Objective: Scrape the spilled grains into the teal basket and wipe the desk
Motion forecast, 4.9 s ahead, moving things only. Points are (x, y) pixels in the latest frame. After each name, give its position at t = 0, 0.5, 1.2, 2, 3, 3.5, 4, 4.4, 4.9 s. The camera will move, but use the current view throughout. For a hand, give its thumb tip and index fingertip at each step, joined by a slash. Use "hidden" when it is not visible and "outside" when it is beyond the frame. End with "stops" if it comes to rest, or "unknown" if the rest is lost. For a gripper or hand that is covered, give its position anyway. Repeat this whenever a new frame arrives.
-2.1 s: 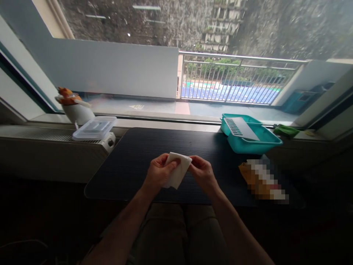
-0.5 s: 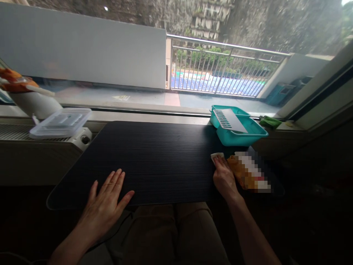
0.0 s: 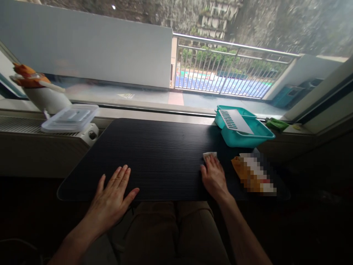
folded white tissue: (210, 158) (201, 158) (150, 159) (156, 161) (163, 162) (167, 168) (172, 166) (174, 165) (172, 162)
left hand: (136, 191)/(129, 170) (130, 192)/(125, 171) (124, 178)/(122, 163) (162, 173)/(163, 159) (159, 153)/(153, 154) (163, 153)/(158, 145) (170, 182)/(177, 171) (172, 172)/(177, 168) (168, 155)/(167, 155)
right hand: (200, 166)/(200, 157) (188, 168)/(193, 157) (144, 176)/(144, 161) (209, 173)/(208, 164) (165, 160)/(167, 160) (170, 158)/(169, 154) (189, 161)/(189, 151) (193, 164)/(187, 159) (179, 158)/(177, 159)

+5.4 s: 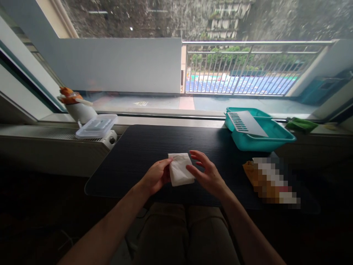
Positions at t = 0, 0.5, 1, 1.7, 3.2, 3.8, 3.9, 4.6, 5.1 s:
folded white tissue: (181, 169) (184, 171) (185, 168) (194, 165) (205, 172) (211, 171) (211, 170) (213, 161) (217, 154)
left hand: (175, 159)/(179, 162) (183, 155)/(183, 158) (182, 153)/(182, 156) (181, 177)/(190, 172) (171, 173)/(174, 169) (204, 177)/(211, 171) (207, 179)/(214, 174) (204, 169)/(213, 165) (216, 164)/(222, 158)
right hand: (189, 163)/(189, 152) (186, 155)/(184, 159) (187, 154)/(185, 158) (192, 183)/(186, 175) (201, 179)/(195, 172) (216, 184)/(209, 172) (220, 183)/(212, 172) (220, 176)/(215, 165) (235, 178)/(230, 168)

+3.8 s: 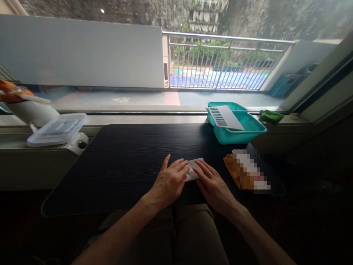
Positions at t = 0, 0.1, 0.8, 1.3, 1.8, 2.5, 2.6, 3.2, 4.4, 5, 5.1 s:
folded white tissue: (194, 169) (194, 167) (196, 158) (199, 150) (205, 144) (195, 124) (193, 125) (194, 151) (186, 135) (178, 142) (178, 143)
left hand: (186, 176)/(193, 169) (189, 178)/(197, 171) (187, 167)/(196, 162) (199, 160)/(204, 154) (208, 157)/(207, 147) (202, 134)/(198, 126) (201, 134)/(198, 126) (197, 170)/(198, 155) (192, 148)/(191, 138) (174, 154)/(178, 149) (173, 151)/(178, 148)
right hand: (199, 181)/(191, 170) (203, 180)/(195, 169) (203, 172)/(198, 162) (216, 172)/(212, 163) (218, 175)/(214, 165) (217, 175)/(214, 165) (218, 175)/(214, 165) (217, 176)/(214, 166) (207, 155)/(198, 147) (185, 148)/(178, 143) (182, 149)/(176, 145)

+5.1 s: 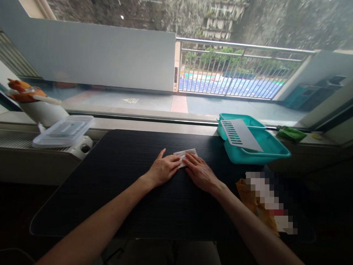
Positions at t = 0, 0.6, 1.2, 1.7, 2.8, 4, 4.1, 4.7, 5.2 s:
folded white tissue: (185, 158) (183, 148) (181, 146) (178, 154) (178, 141) (172, 207) (170, 187) (167, 135) (161, 162)
left hand: (179, 167)/(184, 164) (178, 156)/(180, 157) (173, 150)/(177, 152) (176, 160)/(175, 162) (175, 145)/(178, 145) (161, 215)/(167, 214) (160, 192)/(165, 193) (166, 138)/(166, 135) (153, 167)/(157, 169)
right hand: (188, 166)/(182, 159) (184, 159)/(179, 152) (186, 155)/(180, 151) (183, 161)/(179, 161) (183, 146)/(176, 147) (179, 228)/(169, 215) (175, 204)/(167, 194) (168, 138)/(166, 140) (164, 175)/(159, 169)

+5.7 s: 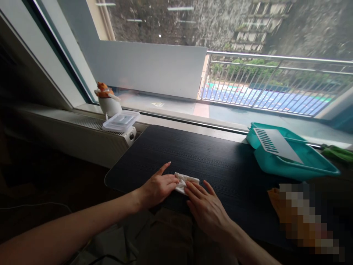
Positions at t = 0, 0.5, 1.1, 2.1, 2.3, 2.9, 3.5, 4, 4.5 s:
folded white tissue: (185, 183) (186, 138) (186, 139) (171, 147) (174, 132) (168, 151) (156, 160) (163, 130) (150, 160)
left hand: (174, 187)/(180, 188) (181, 139)/(183, 141) (182, 142)/(183, 142) (163, 149)/(167, 150) (170, 134)/(172, 135) (159, 152)/(163, 155) (145, 162)/(151, 164) (158, 130)/(161, 132) (139, 163)/(146, 164)
right hand: (189, 200)/(181, 190) (188, 144)/(185, 142) (186, 146)/(184, 144) (172, 155)/(168, 151) (174, 137)/(172, 136) (168, 162)/(166, 155) (157, 173)/(153, 165) (163, 135)/(162, 133) (150, 174)/(148, 164)

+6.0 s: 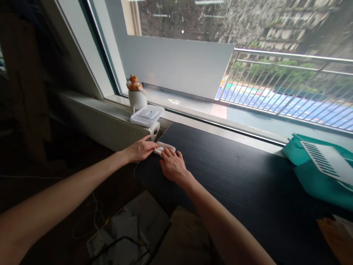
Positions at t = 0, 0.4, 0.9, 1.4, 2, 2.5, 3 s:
folded white tissue: (164, 149) (169, 189) (296, 252) (252, 212) (283, 207) (342, 219) outside
left hand: (154, 149)/(159, 151) (155, 191)/(162, 193) (275, 246)/(280, 251) (245, 203)/(246, 206) (280, 196)/(267, 196) (297, 206)/(288, 205) (295, 210)/(288, 208)
right hand: (161, 160)/(159, 153) (165, 212)/(164, 193) outside/(287, 256) (257, 232)/(251, 213) (301, 212)/(281, 198) outside/(351, 213) outside

